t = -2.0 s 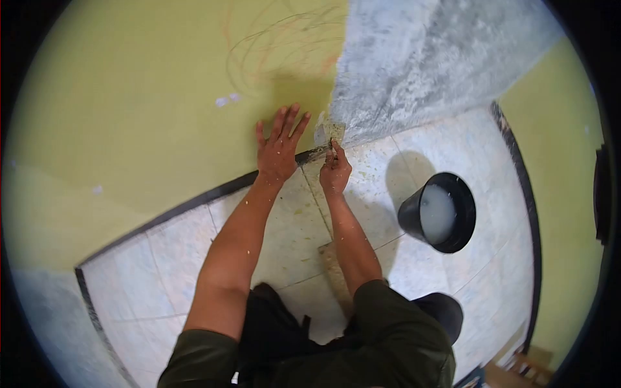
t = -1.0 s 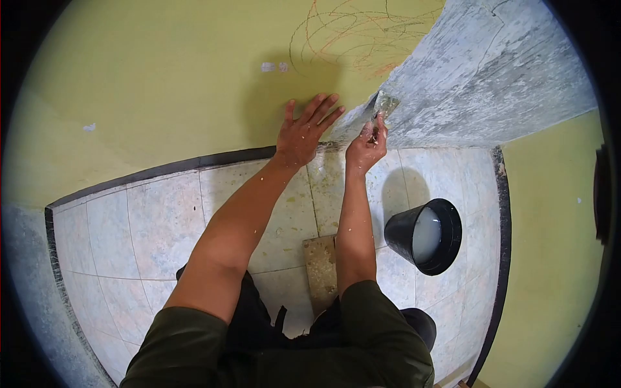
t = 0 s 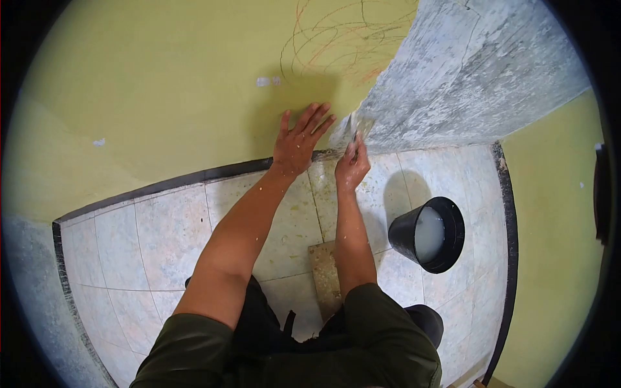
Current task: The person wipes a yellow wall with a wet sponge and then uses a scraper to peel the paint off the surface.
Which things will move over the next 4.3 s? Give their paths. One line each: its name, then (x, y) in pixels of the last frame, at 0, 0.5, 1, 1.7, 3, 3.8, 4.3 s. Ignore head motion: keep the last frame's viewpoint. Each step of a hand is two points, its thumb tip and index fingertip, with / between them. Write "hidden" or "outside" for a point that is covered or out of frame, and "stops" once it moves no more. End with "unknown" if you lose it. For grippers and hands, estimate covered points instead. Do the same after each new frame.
metal paint scraper: (358, 135) (352, 143) (361, 128) (348, 142) (353, 142) (343, 147) (346, 142)
right hand: (353, 142)/(359, 131) (347, 150)/(351, 141) (352, 142)/(357, 131) (341, 153)/(346, 144) (347, 155)/(352, 144) (340, 162)/(343, 149) (340, 151)/(346, 142)

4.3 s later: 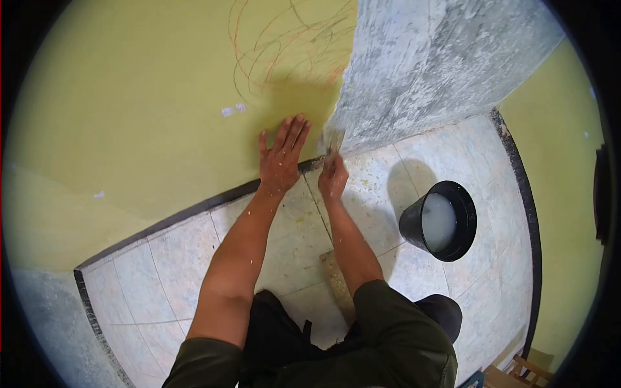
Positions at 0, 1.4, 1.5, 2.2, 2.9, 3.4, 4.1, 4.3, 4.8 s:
metal paint scraper: (333, 146) (317, 154) (307, 151) (314, 153) (314, 153) (311, 154) (323, 155) (323, 153) (342, 139)
left hand: (289, 152)/(308, 123) (294, 161)/(298, 109) (297, 157)/(301, 107) (295, 159)/(298, 108) (298, 155)/(299, 106) (298, 155)/(298, 106) (301, 172)/(310, 135) (298, 169)/(311, 134) (291, 173)/(309, 136)
right hand: (329, 157)/(333, 147) (311, 158)/(314, 151) (298, 163)/(302, 155) (305, 165)/(310, 155) (313, 161)/(315, 155) (307, 164)/(310, 156) (319, 161)/(321, 152) (316, 163)/(320, 152) (337, 154)/(345, 136)

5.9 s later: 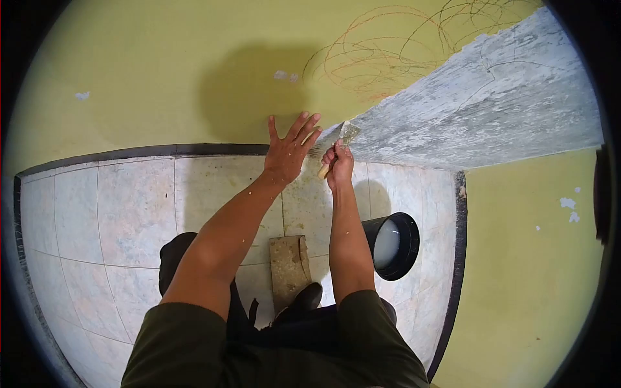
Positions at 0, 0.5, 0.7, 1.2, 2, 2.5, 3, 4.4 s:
metal paint scraper: (344, 140) (354, 132) (346, 139) (347, 140) (366, 126) (363, 127) (371, 118) (372, 126)
left hand: (296, 151)/(320, 130) (296, 155)/(323, 126) (299, 156)/(327, 127) (297, 153)/(328, 121) (300, 152)/(331, 122) (298, 154)/(332, 124) (295, 151)/(330, 123) (326, 132)/(360, 102)
right hand: (338, 140)/(335, 147) (343, 131)/(342, 138) (340, 136)/(337, 143) (342, 135)/(342, 149) (354, 127)/(350, 136) (353, 127)/(349, 131) (359, 120)/(356, 126) (363, 120)/(361, 132)

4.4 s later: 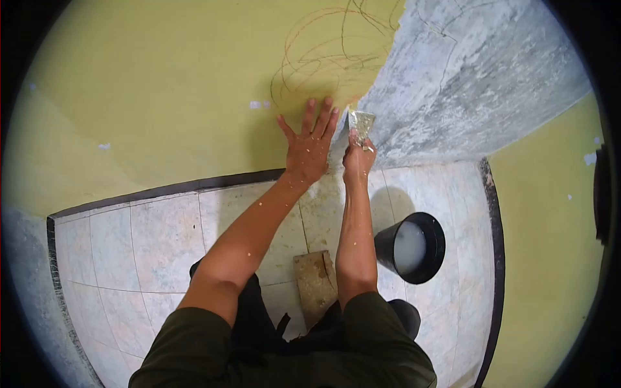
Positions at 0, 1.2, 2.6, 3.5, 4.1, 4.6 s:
metal paint scraper: (360, 130) (371, 117) (340, 152) (349, 133) (354, 131) (367, 109)
left hand: (317, 145)/(338, 110) (313, 162)/(326, 118) (311, 156)/(327, 116) (311, 158)/(328, 116) (299, 158)/(322, 116) (300, 161)/(324, 118)
right hand: (350, 126)/(351, 138) (363, 113)/(361, 128) (332, 149)/(329, 153) (339, 136)/(335, 140) (344, 130)/(340, 135) (357, 110)/(353, 119)

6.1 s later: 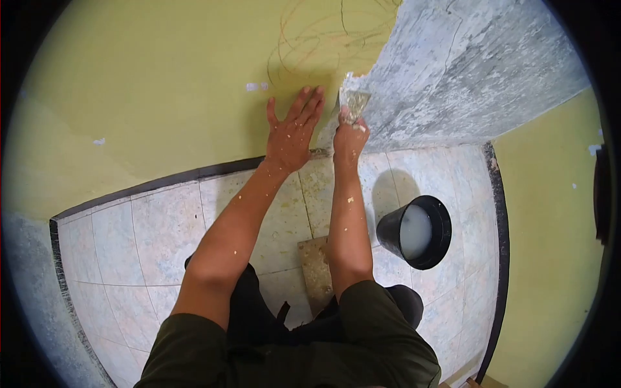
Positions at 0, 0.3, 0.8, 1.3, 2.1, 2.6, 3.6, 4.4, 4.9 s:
metal paint scraper: (353, 110) (343, 120) (367, 85) (364, 105) (372, 95) (370, 91) (354, 107) (358, 102) (359, 97)
left hand: (299, 141)/(322, 101) (300, 138)/(322, 97) (300, 145)/(321, 100) (306, 145)/(325, 101) (307, 145)/(326, 101) (311, 141)/(328, 98) (313, 124)/(321, 82) stops
right hand: (341, 113)/(337, 117) (337, 114)/(333, 115) (355, 88)/(348, 97) (356, 103)/(357, 119) (364, 95)/(363, 110) (362, 89)/(360, 101) (344, 115)/(374, 99) (349, 108)/(365, 89) (348, 109)/(362, 91)

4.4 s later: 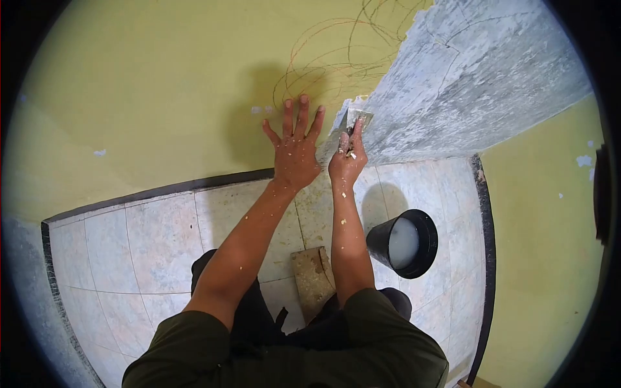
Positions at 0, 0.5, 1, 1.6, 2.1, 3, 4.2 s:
metal paint scraper: (355, 126) (356, 121) (359, 118) (366, 120) (399, 90) (380, 106) (390, 98)
right hand: (347, 131)/(362, 114) (345, 133)/(359, 116) (351, 127)/(365, 107) (354, 128)/(371, 111) (391, 99)/(406, 82) (371, 116)/(387, 95) (378, 108)/(395, 90)

